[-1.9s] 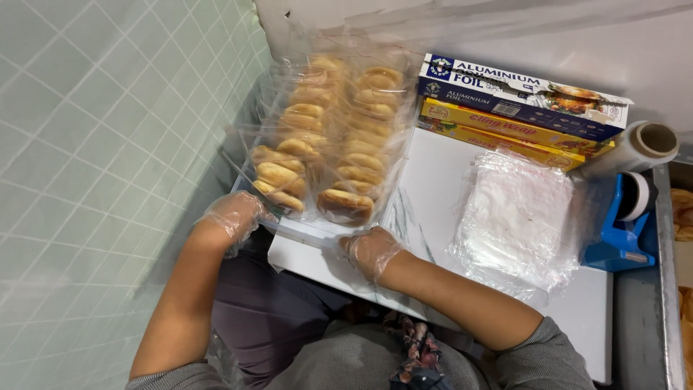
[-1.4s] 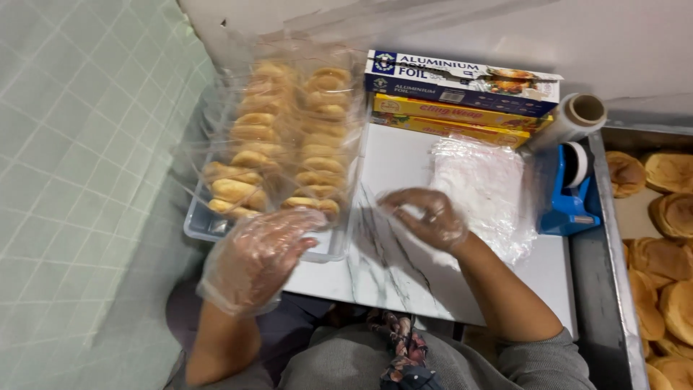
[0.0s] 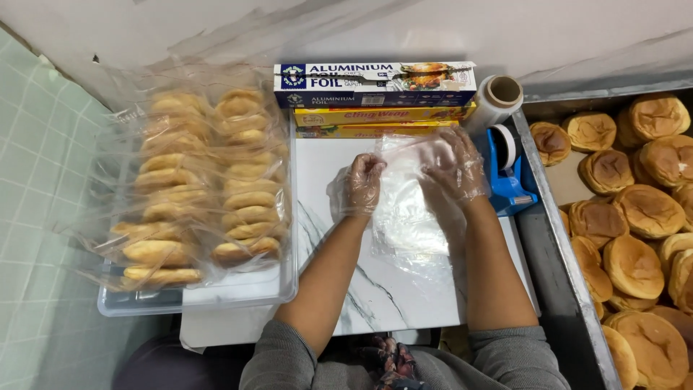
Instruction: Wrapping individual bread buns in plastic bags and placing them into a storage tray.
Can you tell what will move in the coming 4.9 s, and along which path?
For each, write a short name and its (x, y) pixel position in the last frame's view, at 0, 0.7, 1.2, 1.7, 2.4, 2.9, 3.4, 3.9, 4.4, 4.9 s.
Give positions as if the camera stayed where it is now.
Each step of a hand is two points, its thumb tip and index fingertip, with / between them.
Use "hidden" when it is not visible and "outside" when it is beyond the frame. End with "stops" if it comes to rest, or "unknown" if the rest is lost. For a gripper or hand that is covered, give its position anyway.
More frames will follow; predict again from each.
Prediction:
clear plastic bag: (417, 184) (422, 185) (423, 184) (427, 179) (418, 168) (420, 184) (415, 183) (416, 184) (417, 183) (423, 183)
left hand: (381, 160)/(380, 158) (390, 167)/(381, 155) (405, 176)/(396, 157) (415, 187)/(404, 176) (393, 167)/(389, 162) (390, 168)/(377, 185) (391, 165)/(390, 163) (389, 164)/(385, 161) (373, 162)/(384, 168) (367, 162)/(375, 166)
right hand: (422, 169)/(441, 135) (447, 148)/(463, 150) (446, 155)/(453, 150) (463, 153)/(467, 150) (444, 154)/(458, 147) (436, 163)/(445, 164) (446, 164)/(439, 164) (439, 172)/(440, 167) (443, 170)/(451, 174) (447, 172)/(424, 166)

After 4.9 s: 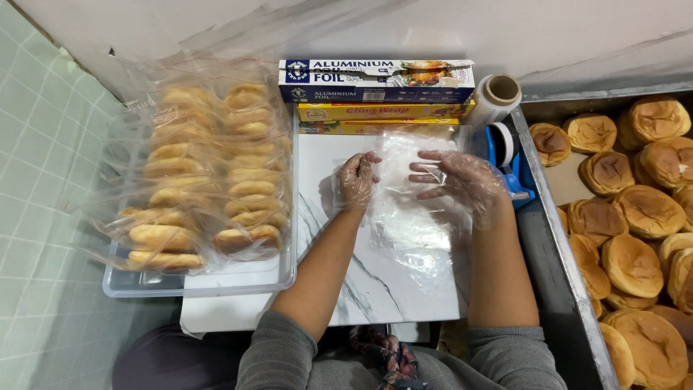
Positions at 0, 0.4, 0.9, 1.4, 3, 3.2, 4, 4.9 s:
clear plastic bag: (420, 173) (429, 155) (428, 138) (430, 137) (394, 177) (396, 178) (400, 167) (433, 151)
left hand: (366, 153)/(374, 157) (387, 160)/(383, 150) (407, 172)/(400, 162) (406, 176)/(402, 152) (358, 156)/(374, 126) (351, 157)/(373, 125) (356, 149)/(369, 130) (397, 173)/(390, 135)
right hand: (442, 160)/(420, 156) (478, 137)/(456, 112) (464, 140)/(441, 115) (427, 155)/(404, 143) (375, 190)/(372, 158) (366, 193)/(358, 162) (380, 180)/(370, 161) (460, 143)/(429, 114)

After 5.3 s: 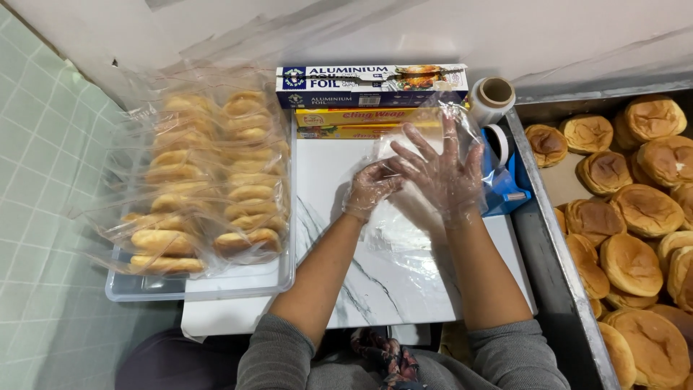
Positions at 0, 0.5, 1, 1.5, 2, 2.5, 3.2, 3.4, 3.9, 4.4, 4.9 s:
clear plastic bag: (435, 154) (431, 165) (429, 169) (429, 169) (428, 164) (417, 180) (416, 178) (413, 175) (407, 175) (397, 172) (395, 168)
left hand: (404, 182)/(396, 167) (404, 189)/(400, 179) (404, 186)/(397, 164) (409, 189)/(403, 169) (406, 182)/(400, 162) (381, 164)/(384, 152) (376, 163)/(387, 151) (370, 157)/(379, 147) (365, 156)/(376, 148) (357, 152)/(369, 141) (355, 154)/(366, 141)
right hand: (482, 145)/(445, 113) (467, 139)/(401, 147) (456, 145)/(395, 154) (467, 142)/(389, 163) (460, 142)/(429, 129) (418, 162)/(385, 156) (429, 165)/(408, 145) (446, 167)/(433, 130) (448, 166)/(436, 135) (470, 155)/(461, 127) (535, 123)/(535, 105)

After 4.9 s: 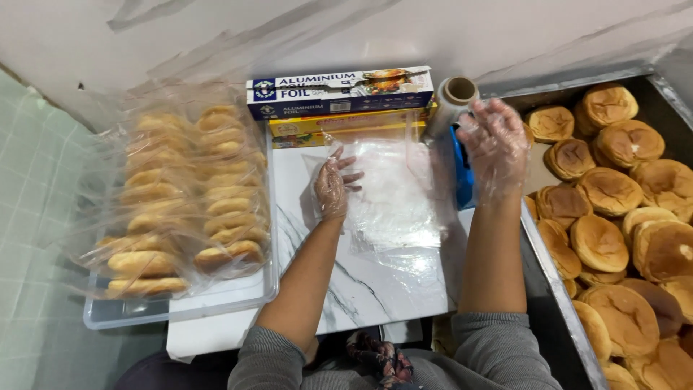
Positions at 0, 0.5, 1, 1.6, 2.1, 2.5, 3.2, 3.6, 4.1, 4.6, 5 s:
round golden bread bun: (524, 136) (524, 136) (513, 130) (512, 127) (528, 120) (526, 83) (405, 176) (390, 174) (376, 175) (379, 178) (367, 172)
left hand: (330, 159)/(340, 145) (329, 159)/(339, 145) (328, 158)/(337, 144) (328, 159)/(337, 145) (327, 158)/(335, 145) (330, 165)/(340, 145) (344, 160)/(353, 149) (380, 180)/(357, 148) (385, 187)/(362, 153) (390, 191)/(376, 160) (376, 180)/(370, 171)
right hand: (496, 117)/(495, 100) (550, 109)/(554, 99) (509, 128)/(540, 134) (497, 143)/(536, 137) (535, 105)/(540, 110) (533, 81)/(544, 66) (404, 173)/(416, 141) (397, 172)/(404, 144) (386, 168)/(394, 149) (397, 176)/(404, 156) (409, 160)/(417, 150)

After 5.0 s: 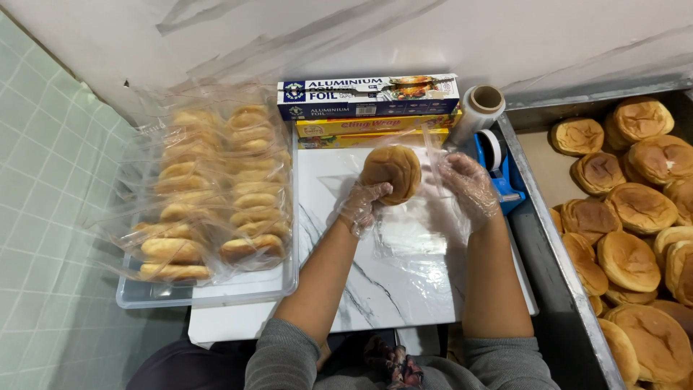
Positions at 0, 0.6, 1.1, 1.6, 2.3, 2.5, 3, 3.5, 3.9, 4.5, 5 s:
round golden bread bun: (392, 174) (392, 171) (381, 171) (385, 169) (409, 169) (405, 173) (403, 178) (393, 186) (387, 194) (390, 193) (406, 183)
clear plastic bag: (397, 171) (397, 158) (390, 158) (392, 158) (411, 163) (409, 166) (406, 170) (394, 179) (387, 188) (390, 188) (408, 173)
left hand: (399, 183)/(393, 174) (364, 166)/(384, 156) (362, 159)/(372, 151) (345, 161)/(363, 148) (355, 164)/(362, 154) (374, 168)/(373, 159) (364, 162)/(371, 168) (369, 165)/(368, 176) (348, 163)/(356, 177) (342, 157)/(351, 174) (390, 182)/(383, 163)
right hand: (433, 165)/(441, 155) (419, 149)/(419, 137) (453, 148)/(426, 139) (428, 142)/(444, 126) (438, 149)/(430, 142) (439, 152)/(426, 147) (436, 154)/(426, 151) (422, 161)/(421, 158) (417, 162)/(416, 157) (427, 164)/(419, 168) (453, 155)/(437, 166)

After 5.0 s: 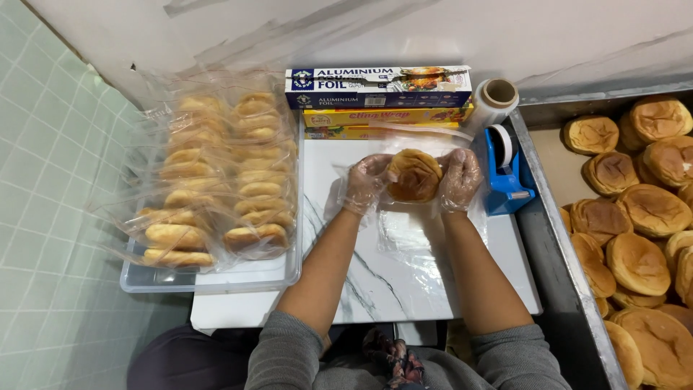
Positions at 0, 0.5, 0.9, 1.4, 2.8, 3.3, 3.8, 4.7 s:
round golden bread bun: (413, 175) (410, 172) (415, 182) (303, 226) (169, 268) stops
clear plastic bag: (415, 166) (413, 164) (417, 172) (299, 212) (164, 263) stops
clear plastic bag: hidden hidden hidden (409, 193) (409, 193) (409, 193) (409, 193) (428, 183)
left hand: (396, 174)/(389, 154) (405, 181)/(394, 158) (413, 193)/(403, 168) (296, 253)/(287, 210) (154, 285)/(145, 251) (146, 272)/(134, 262) (82, 252)/(76, 257) (404, 172)/(406, 158)
right hand: (461, 149)/(444, 159) (436, 153)/(432, 149) (491, 143)/(441, 149) (484, 149)/(437, 155) (473, 151)/(435, 161) (472, 150)/(434, 161) (470, 146)/(431, 159) (477, 139)/(471, 144)

